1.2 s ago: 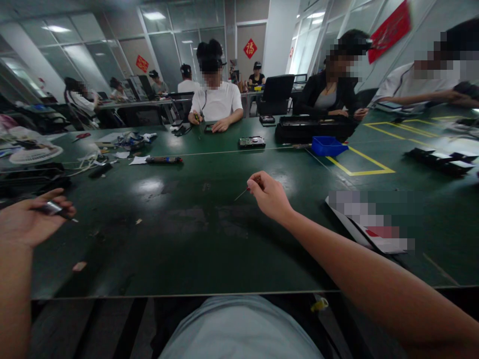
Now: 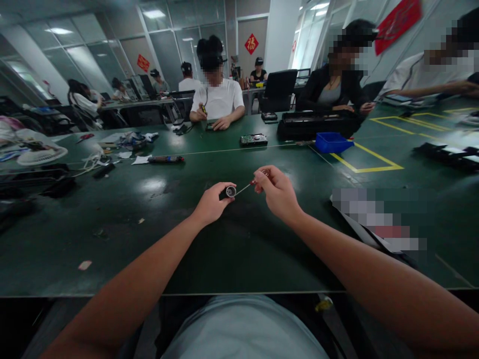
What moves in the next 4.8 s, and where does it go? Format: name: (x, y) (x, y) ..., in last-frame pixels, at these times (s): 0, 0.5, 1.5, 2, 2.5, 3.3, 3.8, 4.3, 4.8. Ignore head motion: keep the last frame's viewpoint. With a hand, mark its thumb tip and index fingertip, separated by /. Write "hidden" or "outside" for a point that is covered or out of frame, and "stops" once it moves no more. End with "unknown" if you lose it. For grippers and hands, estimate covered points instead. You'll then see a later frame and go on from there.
right hand: (257, 173)/(255, 177) (257, 175)/(255, 174) (256, 176)/(254, 179) (257, 175)/(250, 176) (255, 175)/(252, 177) (262, 167)/(258, 175) (250, 177)/(261, 188) (253, 177)/(248, 183) (255, 177)/(248, 181)

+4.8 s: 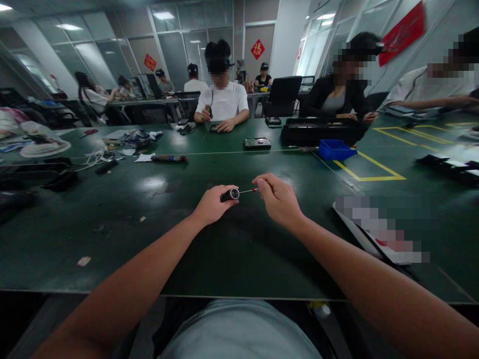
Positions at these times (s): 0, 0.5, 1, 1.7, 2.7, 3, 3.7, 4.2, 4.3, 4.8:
right hand: (259, 181)/(252, 184) (259, 183)/(255, 177) (258, 180)/(255, 182) (266, 171)/(262, 178) (254, 185)/(253, 187) (259, 179)/(250, 185) (261, 183)/(254, 181) (259, 177)/(255, 183) (262, 174)/(257, 180) (268, 169)/(264, 178)

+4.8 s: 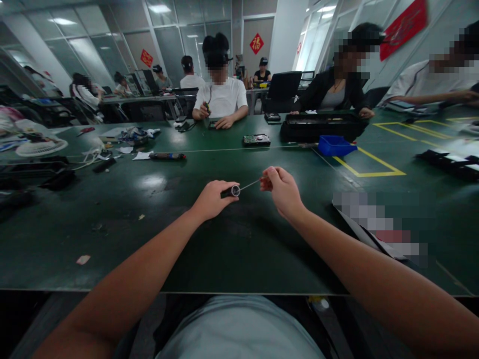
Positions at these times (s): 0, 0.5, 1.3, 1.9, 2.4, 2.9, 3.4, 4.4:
right hand: (267, 166)/(263, 175) (259, 175)/(256, 178) (259, 174)/(256, 178) (255, 176)/(256, 182) (256, 178)/(251, 176) (258, 176)/(254, 177) (268, 167)/(264, 175) (259, 175)/(255, 179)

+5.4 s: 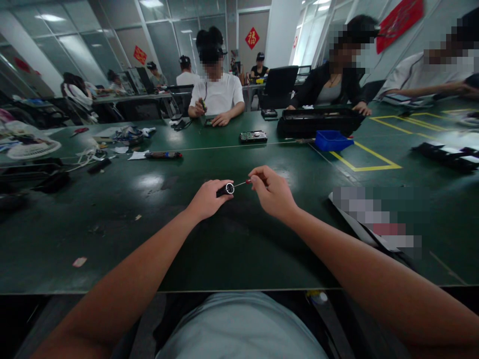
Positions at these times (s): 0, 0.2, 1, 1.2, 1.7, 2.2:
small red-handled screwdriver: (249, 181) (249, 183) (249, 178) (254, 178) (257, 168) (255, 171)
small round metal cap: hidden hidden hidden (240, 198) (240, 198) (249, 208)
left hand: (231, 196)/(234, 182) (231, 196)/(234, 184) (231, 193)/(234, 180) (231, 194)/(234, 182) (227, 186)/(227, 175) (250, 210)/(253, 201)
right hand: (253, 176)/(249, 177) (253, 172)/(247, 181) (259, 165)/(255, 172) (262, 164)/(260, 172) (267, 162)/(263, 163) (262, 166)/(259, 165)

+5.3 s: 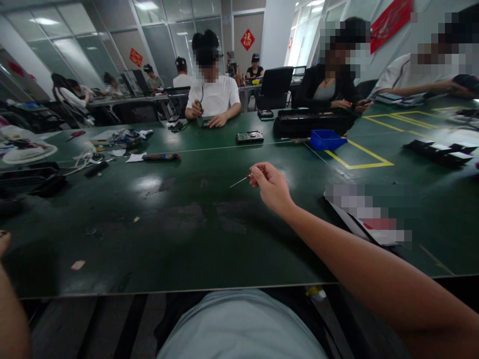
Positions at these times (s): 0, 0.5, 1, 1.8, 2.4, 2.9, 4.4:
black cylindrical part with silver rim: hidden hidden (85, 191) (228, 188) stops

